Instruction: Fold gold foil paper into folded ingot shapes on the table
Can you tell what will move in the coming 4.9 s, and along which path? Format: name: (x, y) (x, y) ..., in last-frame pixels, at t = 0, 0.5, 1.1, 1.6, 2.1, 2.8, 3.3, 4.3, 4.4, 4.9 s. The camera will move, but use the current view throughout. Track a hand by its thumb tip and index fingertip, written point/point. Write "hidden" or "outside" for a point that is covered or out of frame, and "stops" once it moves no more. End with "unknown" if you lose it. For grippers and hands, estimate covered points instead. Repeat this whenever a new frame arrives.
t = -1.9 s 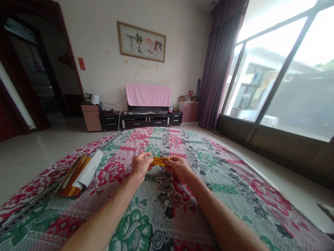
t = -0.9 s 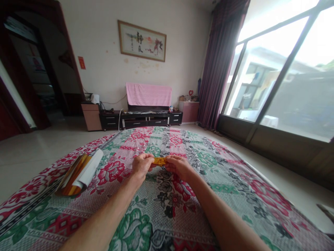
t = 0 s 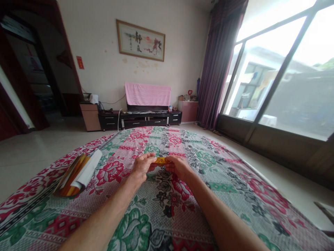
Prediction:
left hand: (157, 158)/(155, 154) (156, 157)/(155, 153) (155, 160)/(154, 155) (155, 159)/(154, 156) (155, 161)/(154, 158) (154, 156)/(153, 157) (153, 157)/(152, 157) (156, 163)/(158, 162) (155, 163)/(157, 160) (159, 160)/(160, 162)

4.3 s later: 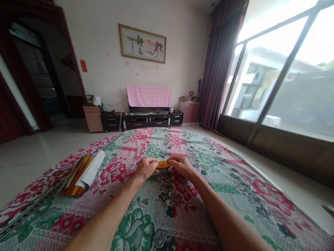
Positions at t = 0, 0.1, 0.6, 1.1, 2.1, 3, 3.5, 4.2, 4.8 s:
gold foil paper ingot: (163, 165) (163, 165) (166, 160) (167, 162) (163, 158) (169, 156) (182, 153) (192, 148) (194, 148)
left hand: (158, 164)/(160, 163) (157, 164)/(159, 160) (161, 160)/(162, 162) (164, 162)/(164, 164) (161, 163)/(161, 163) (164, 161)/(164, 164) (166, 160)/(166, 154) (166, 161)/(167, 158) (166, 162)/(167, 159)
right hand: (170, 162)/(167, 163) (169, 160)/(167, 159) (167, 162)/(165, 162) (167, 162)/(165, 163) (169, 160)/(166, 160) (181, 154)/(178, 155) (193, 150)/(191, 151) (201, 148)/(199, 150) (206, 149)/(203, 149)

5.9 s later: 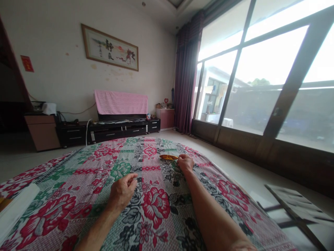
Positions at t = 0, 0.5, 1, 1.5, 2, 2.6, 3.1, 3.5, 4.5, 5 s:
white-backed gold foil sheet: hidden hidden hidden hidden hidden outside outside outside (106, 191) (122, 190)
left hand: (135, 180)/(137, 176) (135, 180)/(138, 176) (134, 180)/(137, 176) (135, 180)/(138, 176) (132, 182)/(136, 178) outside outside (10, 213)/(2, 219) (98, 203)/(101, 205) (108, 200)/(107, 197)
right hand: (180, 158)/(178, 156) (180, 158)/(178, 156) (181, 159)/(180, 156) (175, 158)/(178, 155) (154, 167)/(153, 163) (117, 195)/(109, 193) (116, 194)/(108, 194) (115, 195)/(107, 194) (126, 176)/(124, 175) (135, 184)/(132, 176)

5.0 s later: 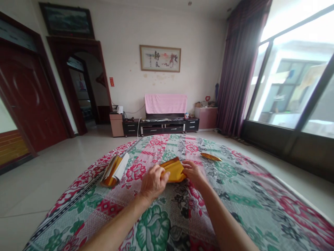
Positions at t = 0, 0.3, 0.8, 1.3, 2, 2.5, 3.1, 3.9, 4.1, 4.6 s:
white-backed gold foil sheet: (174, 171) (174, 172) (183, 165) (185, 175) (186, 180) (181, 182) (180, 174) stops
left hand: (167, 173)/(165, 172) (161, 170)/(161, 170) (174, 166)/(174, 164) (169, 179)/(177, 174) (169, 184)/(178, 183) (170, 187)/(178, 186) (171, 172)/(171, 161) (170, 170)/(169, 163) stops
right hand: (183, 170)/(180, 163) (187, 172)/(184, 164) (197, 169)/(193, 164) (202, 176)/(195, 173) (201, 172)/(192, 170) (191, 178)/(183, 177) (191, 174)/(189, 174) (193, 174)/(193, 164) (192, 175)/(192, 166) (193, 175)/(193, 169)

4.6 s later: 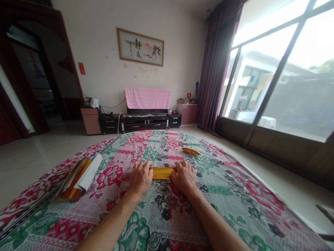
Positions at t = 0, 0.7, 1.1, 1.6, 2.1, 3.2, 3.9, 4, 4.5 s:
white-backed gold foil sheet: (162, 174) (165, 175) (164, 180) (162, 173) (169, 173) (167, 177) (165, 171) stops
left hand: (151, 168)/(152, 163) (148, 169)/(153, 169) (147, 170)/(150, 172) (146, 166)/(146, 166) (149, 168)/(154, 155) (153, 182)/(164, 177) (159, 175)/(162, 176) (158, 176)/(160, 179) (154, 171)/(156, 162)
right hand: (174, 171)/(174, 166) (185, 160)/(176, 161) (174, 170)/(170, 169) (172, 162)/(167, 160) (172, 166)/(174, 155) (176, 171)/(172, 164) (176, 176)/(173, 176) (175, 175)/(173, 178) (175, 172)/(175, 176)

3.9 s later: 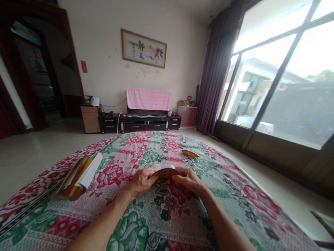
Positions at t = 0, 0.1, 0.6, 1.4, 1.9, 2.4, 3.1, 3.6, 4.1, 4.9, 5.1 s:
left hand: (158, 176)/(162, 177) (158, 177)/(160, 180) (154, 172)/(156, 163) (157, 174)/(158, 173) (154, 169)/(149, 158) (154, 168)/(152, 168) stops
right hand: (175, 177)/(172, 178) (174, 176)/(172, 179) (174, 174)/(175, 177) (172, 171)/(170, 162) (170, 170)/(169, 160) (169, 167)/(169, 162) (172, 168)/(171, 160) stops

